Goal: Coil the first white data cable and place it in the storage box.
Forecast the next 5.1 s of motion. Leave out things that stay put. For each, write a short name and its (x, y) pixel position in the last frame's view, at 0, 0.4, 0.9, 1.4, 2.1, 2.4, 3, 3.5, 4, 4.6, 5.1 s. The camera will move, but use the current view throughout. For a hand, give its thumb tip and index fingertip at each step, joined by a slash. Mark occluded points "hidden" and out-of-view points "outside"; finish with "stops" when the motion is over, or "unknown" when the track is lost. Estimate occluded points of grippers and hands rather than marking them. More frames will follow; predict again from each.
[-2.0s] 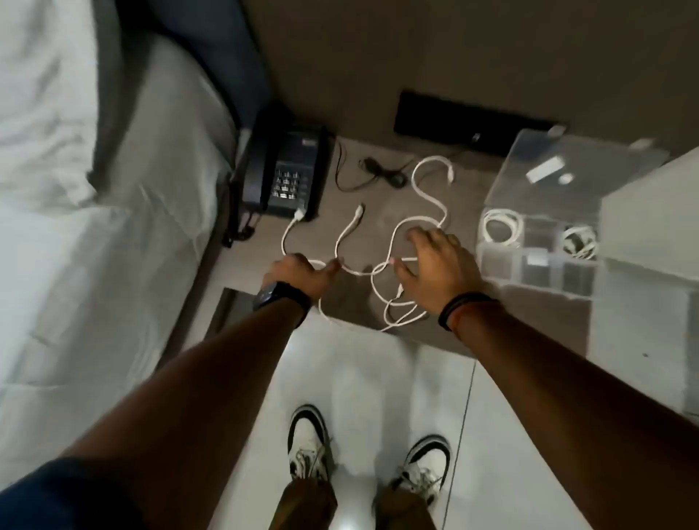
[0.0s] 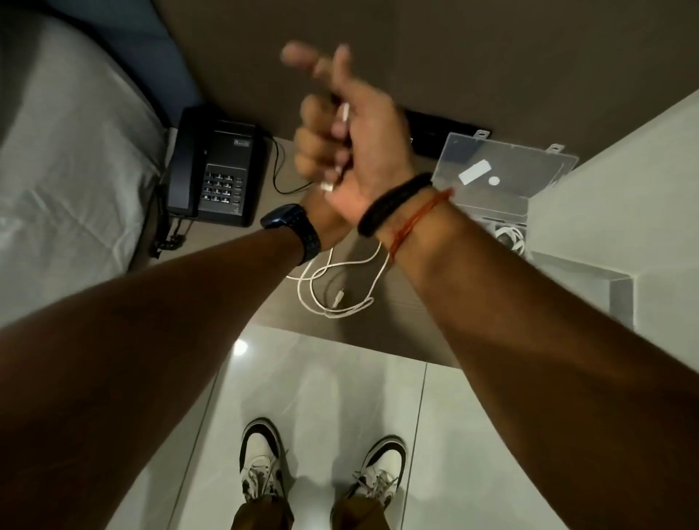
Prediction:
white data cable: (336, 175) (356, 183) (356, 185) (365, 176) (466, 158) (378, 220) (452, 154) (359, 212) (402, 205) (419, 226) (410, 220)
right hand: (334, 63)/(282, 70) (354, 155)/(396, 209) (380, 75)/(314, 88) (376, 155)/(381, 232) (455, 135)/(501, 110) (376, 169)/(353, 247) (406, 136)/(428, 143) (364, 148)/(374, 211) (424, 136)/(430, 192) (425, 165)/(440, 209) (408, 173)/(415, 214)

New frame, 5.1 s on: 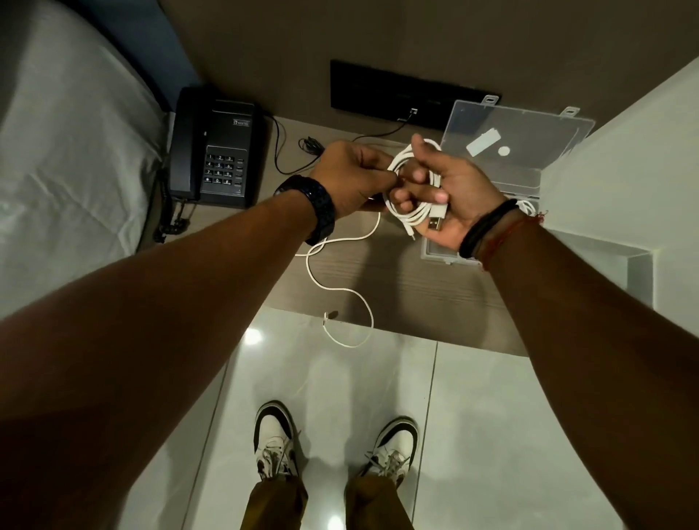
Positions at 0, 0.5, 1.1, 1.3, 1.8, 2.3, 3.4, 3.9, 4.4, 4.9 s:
white data cable: (415, 188) (396, 164) (400, 198) (396, 208) (400, 201) (388, 174) hidden hidden hidden hidden
left hand: (392, 188)/(402, 181) (377, 166)/(366, 137) (386, 193)/(390, 182) (375, 196)/(385, 184) (379, 194)/(383, 185) (343, 155)/(354, 165) unknown
right hand: (412, 137)/(420, 179) (401, 125)/(394, 166) (400, 157)/(394, 193) (398, 160)/(392, 196) (407, 158)/(406, 195) (406, 135)/(405, 175) unknown

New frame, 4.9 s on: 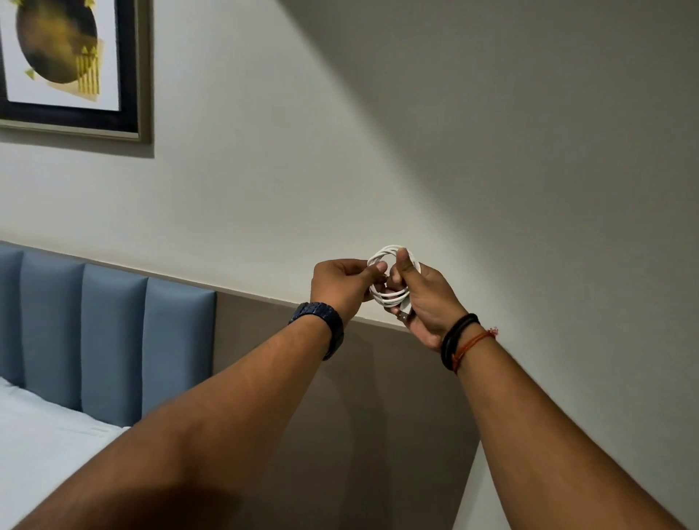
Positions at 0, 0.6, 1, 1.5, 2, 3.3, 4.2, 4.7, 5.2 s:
white data cable: (392, 276) (391, 276) (399, 274) (402, 274) (398, 273) (406, 288) (421, 295) (410, 315) (406, 438)
left hand: (386, 265)/(385, 274) (380, 258)/(383, 267) (389, 259)/(394, 267) (391, 266)/(390, 270) (389, 268)/(383, 268) (390, 269)/(390, 272) (403, 279)/(402, 284) (396, 296)/(397, 298) (402, 426)/(392, 433)
right hand: (398, 248)/(397, 282) (385, 279)/(402, 281) (402, 289)/(412, 279) (412, 293)/(425, 268) (405, 292)/(406, 258) (431, 310)/(418, 307) (423, 308)/(431, 291) (399, 315)/(410, 305) (415, 447)/(420, 433)

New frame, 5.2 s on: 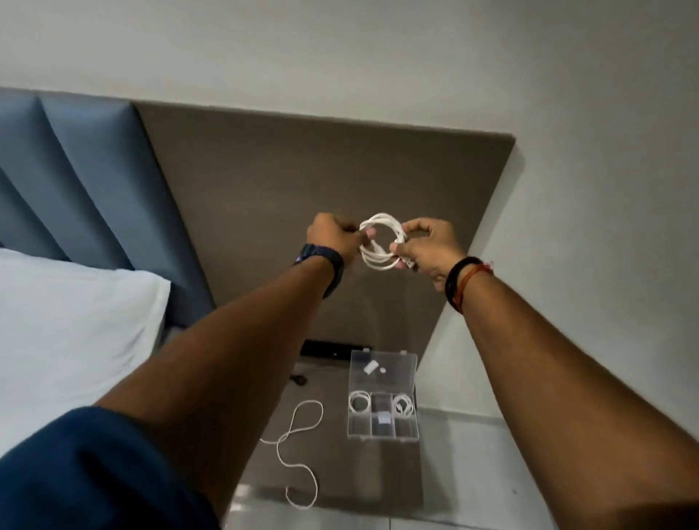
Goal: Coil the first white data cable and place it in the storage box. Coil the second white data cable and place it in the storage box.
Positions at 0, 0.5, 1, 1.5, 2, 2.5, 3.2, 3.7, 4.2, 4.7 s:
white data cable: (382, 242) (377, 400) (384, 415) (383, 419) (382, 419) (382, 425) stops
left hand: (377, 231)/(366, 239) (372, 406)/(370, 406) (378, 412)/(377, 416) (377, 419)/(376, 419) (375, 417)/(375, 409) (378, 418)/(379, 416) (381, 423)/(387, 422) (380, 427)/(382, 425) (378, 436)/(387, 422) (292, 459)/(295, 457)
right hand: (391, 249)/(397, 235) (386, 406)/(386, 399) (389, 419)/(392, 416) (387, 419)/(392, 418) (385, 422)/(391, 421) (387, 422)/(391, 422) (395, 421)/(398, 431) (398, 428)/(399, 430) (391, 430)/(398, 434) (307, 465)/(316, 463)

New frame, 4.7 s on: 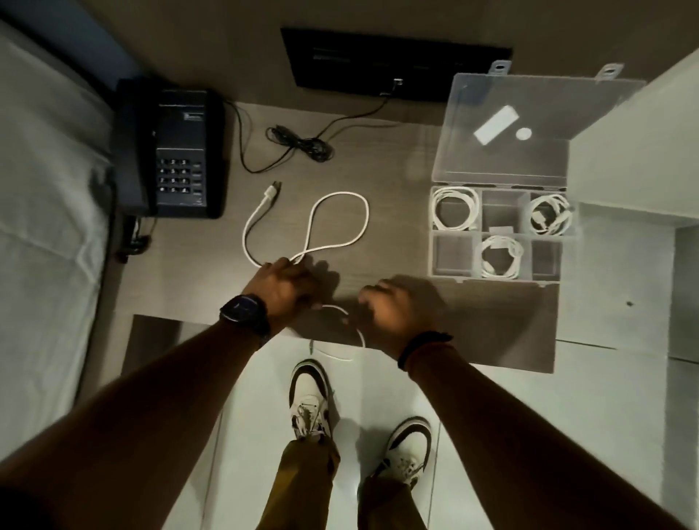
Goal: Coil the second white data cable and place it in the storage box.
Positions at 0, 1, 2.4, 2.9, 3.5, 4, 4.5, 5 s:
white data cable: (306, 251) (289, 144) hidden hidden hidden hidden hidden hidden
left hand: (312, 303)/(318, 295) (201, 145)/(229, 151) unknown
right hand: (342, 317)/(360, 308) (345, 136)/(391, 201) unknown

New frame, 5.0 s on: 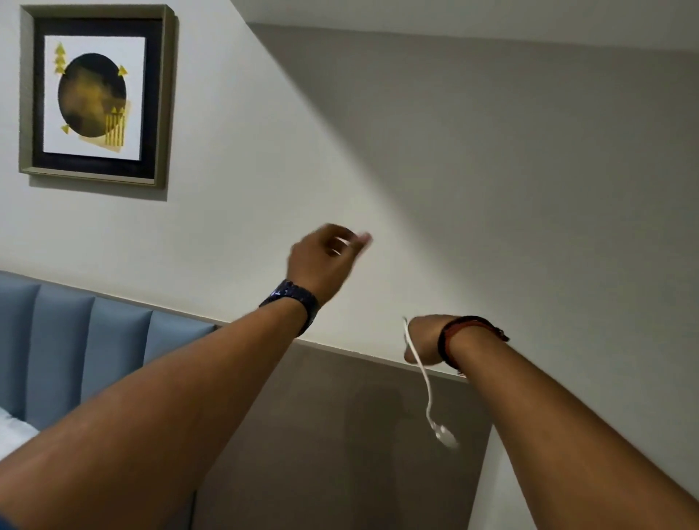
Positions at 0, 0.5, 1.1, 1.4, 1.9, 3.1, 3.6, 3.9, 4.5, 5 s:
white data cable: (415, 352) (402, 365) (384, 318) (366, 269) (387, 271) (451, 260) (379, 313) (375, 287) (390, 286) (396, 287)
left hand: (369, 230)/(355, 243) (377, 321)/(375, 318) (368, 322)/(359, 343) (359, 312)/(357, 329) (334, 328)/(335, 318) (404, 307)/(398, 341) (348, 275)/(353, 288) (380, 301)/(389, 304) (388, 299)/(399, 292) (383, 269)/(403, 289)
right hand: (412, 348)/(418, 357) (428, 376)/(432, 379) (405, 367)/(412, 368) (374, 259)/(400, 281) (404, 262)/(416, 273) (421, 242)/(425, 233) (359, 278)/(373, 321) (376, 240)/(394, 273) (399, 245)/(425, 275) (403, 251)/(429, 280)

